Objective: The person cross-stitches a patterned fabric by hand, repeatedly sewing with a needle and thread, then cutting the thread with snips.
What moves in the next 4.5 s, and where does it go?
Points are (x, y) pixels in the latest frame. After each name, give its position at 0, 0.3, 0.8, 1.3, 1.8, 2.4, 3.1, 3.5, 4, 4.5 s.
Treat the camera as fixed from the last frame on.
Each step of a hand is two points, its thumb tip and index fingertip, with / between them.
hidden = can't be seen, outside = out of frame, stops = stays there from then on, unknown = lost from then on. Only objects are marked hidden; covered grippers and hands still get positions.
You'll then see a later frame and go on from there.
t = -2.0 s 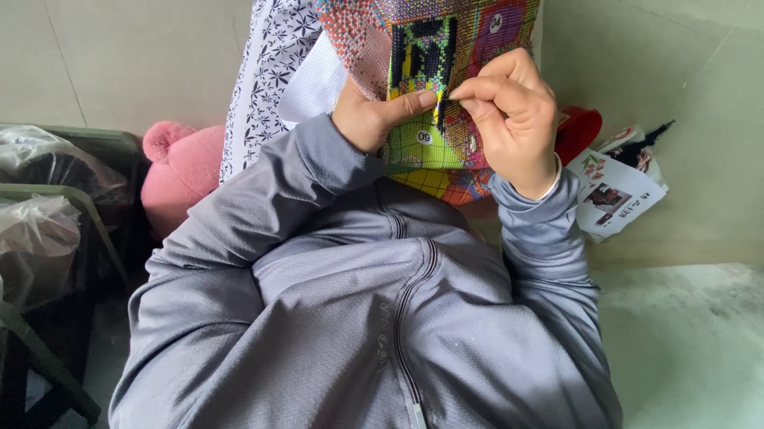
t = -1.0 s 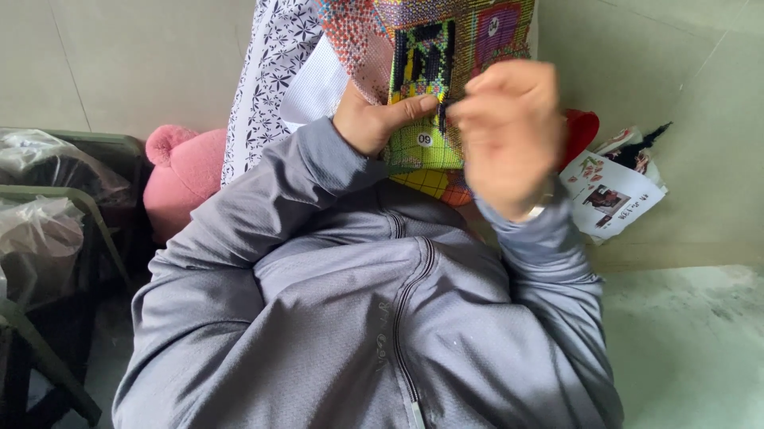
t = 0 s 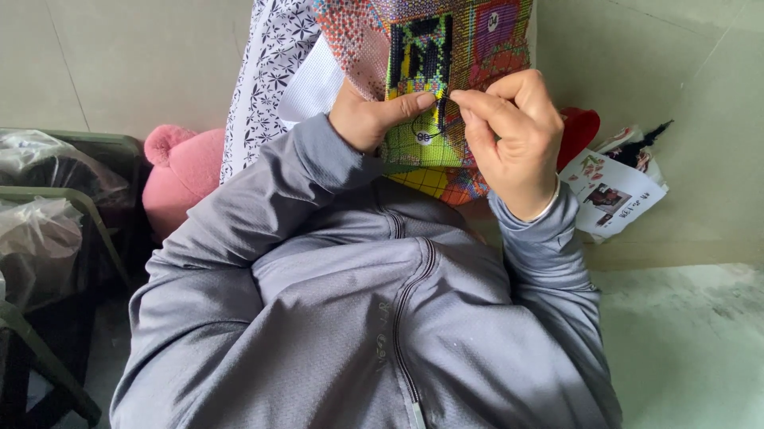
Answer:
needle with dark thread: (448, 97) (447, 96) (449, 97) (449, 100) (426, 101) (460, 111) (449, 95) (452, 96) (456, 94) (449, 97)
right hand: (467, 105)/(458, 94) (471, 108)/(457, 95) (463, 96)/(458, 94) (458, 99)/(457, 96) (430, 98)/(430, 99) (470, 114)/(469, 108) (469, 104)/(459, 94) (462, 93)/(458, 93) (462, 92)/(467, 86) (461, 94)/(456, 93)

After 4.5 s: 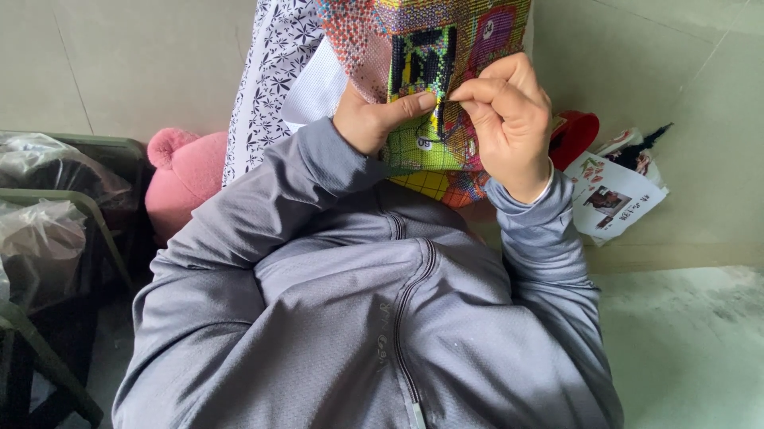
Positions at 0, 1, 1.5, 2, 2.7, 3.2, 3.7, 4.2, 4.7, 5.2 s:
needle with dark thread: (448, 99) (436, 110) (463, 119) (484, 119) (534, 149) (540, 137) (461, 118) (449, 96) (451, 97) (456, 98)
left hand: (430, 105)/(428, 66) (429, 103)/(424, 64) (427, 105)/(428, 66) (426, 101)/(425, 64) (418, 93)/(419, 62) (424, 95)/(423, 59) (424, 96)/(426, 64) (426, 102)/(428, 65) stops
right hand: (459, 96)/(454, 96) (442, 105)/(446, 107) (474, 124)/(473, 116) (492, 116)/(490, 118) (570, 155)/(556, 161) (594, 156)/(585, 155) (473, 115)/(467, 114) (470, 106)/(461, 94) (469, 100)/(462, 93) (470, 94)/(462, 97)

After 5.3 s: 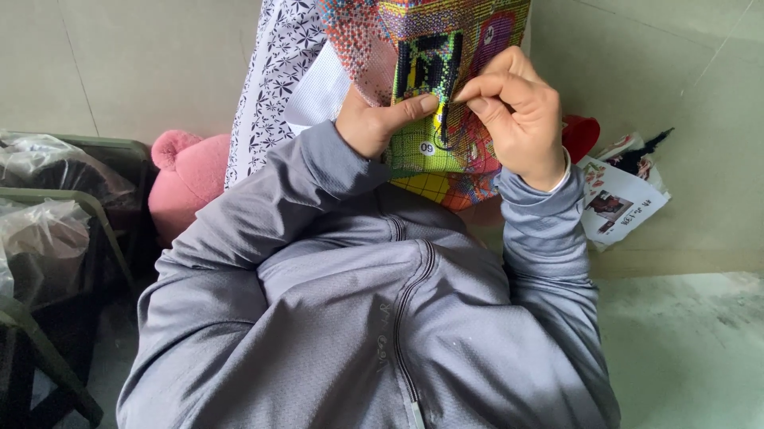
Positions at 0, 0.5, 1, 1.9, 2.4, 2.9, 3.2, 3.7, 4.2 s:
needle with dark thread: (454, 100) (452, 104) (444, 104) (468, 111) (450, 98) (450, 100) (454, 99) stops
right hand: (466, 97)/(459, 100) (465, 100)/(460, 103) (450, 107)/(451, 94) (477, 109)/(476, 104) (472, 111)/(457, 96) (475, 114)/(460, 96) (472, 99)/(464, 94) (468, 91)/(463, 94) (466, 93)/(462, 93)

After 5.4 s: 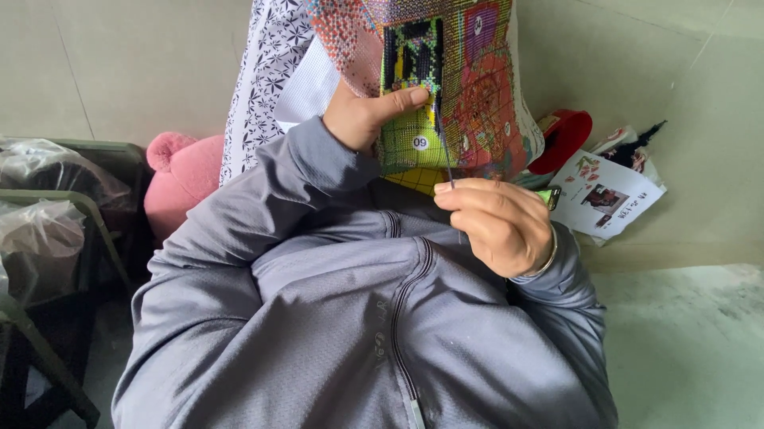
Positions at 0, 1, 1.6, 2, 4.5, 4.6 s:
colorful cross-stitch fabric: (436, 93) hidden (528, 138) (563, 216) (563, 216) (558, 208)
needle with dark thread: (451, 184) (545, 95) (515, 137) (591, 116) hidden hidden
right hand: (447, 206)/(458, 214) (601, 71)/(602, 55) (539, 121)/(539, 115) (584, 125)/(583, 115) (571, 52)/(569, 53) (571, 55)/(561, 65)

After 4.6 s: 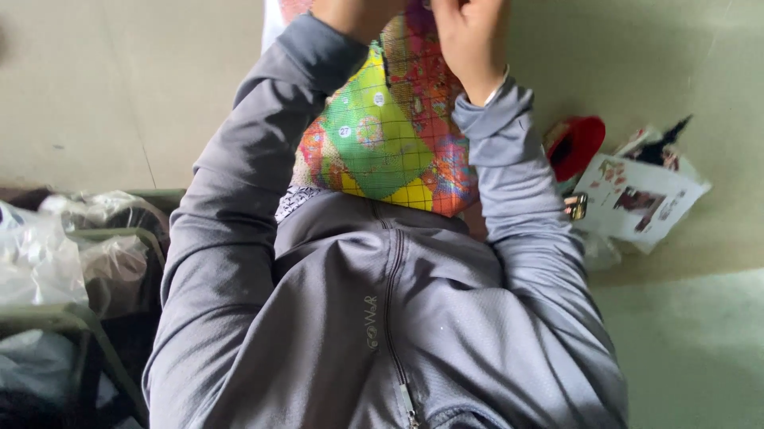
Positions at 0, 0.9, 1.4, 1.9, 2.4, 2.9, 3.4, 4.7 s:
colorful cross-stitch fabric: (389, 74) (446, 73) (486, 77) (478, 139) (449, 284) stops
needle with dark thread: hidden hidden hidden hidden (475, 127) (463, 135) (464, 155) (391, 52)
small dark thread snips: hidden (458, 119) (470, 137) (476, 155) (497, 212) (483, 203) (487, 186) (547, 117)
right hand: outside (446, 132)/(460, 107) (461, 144)/(483, 123) unknown

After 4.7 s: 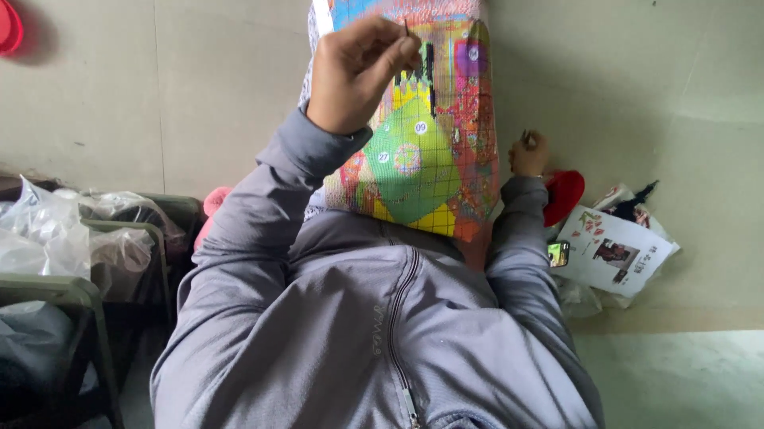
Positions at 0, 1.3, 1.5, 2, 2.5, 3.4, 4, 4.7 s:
needle with dark thread: (405, 27) (453, 88) (453, 138) (425, 142) (418, 138) (384, 150) stops
left hand: (413, 49)/(413, 43) (439, 68)/(444, 66) (360, 78)/(341, 85) (354, 69)/(372, 59) (338, 122)/(359, 82) (363, 86)/(367, 69) (363, 45)/(355, 43) (329, 114)/(351, 72)
right hand: (518, 142)/(531, 129) (487, 86)/(490, 81) (469, 125)/(468, 125) (428, 148)/(433, 142) (423, 145)/(427, 138) (387, 159)/(383, 154) stops

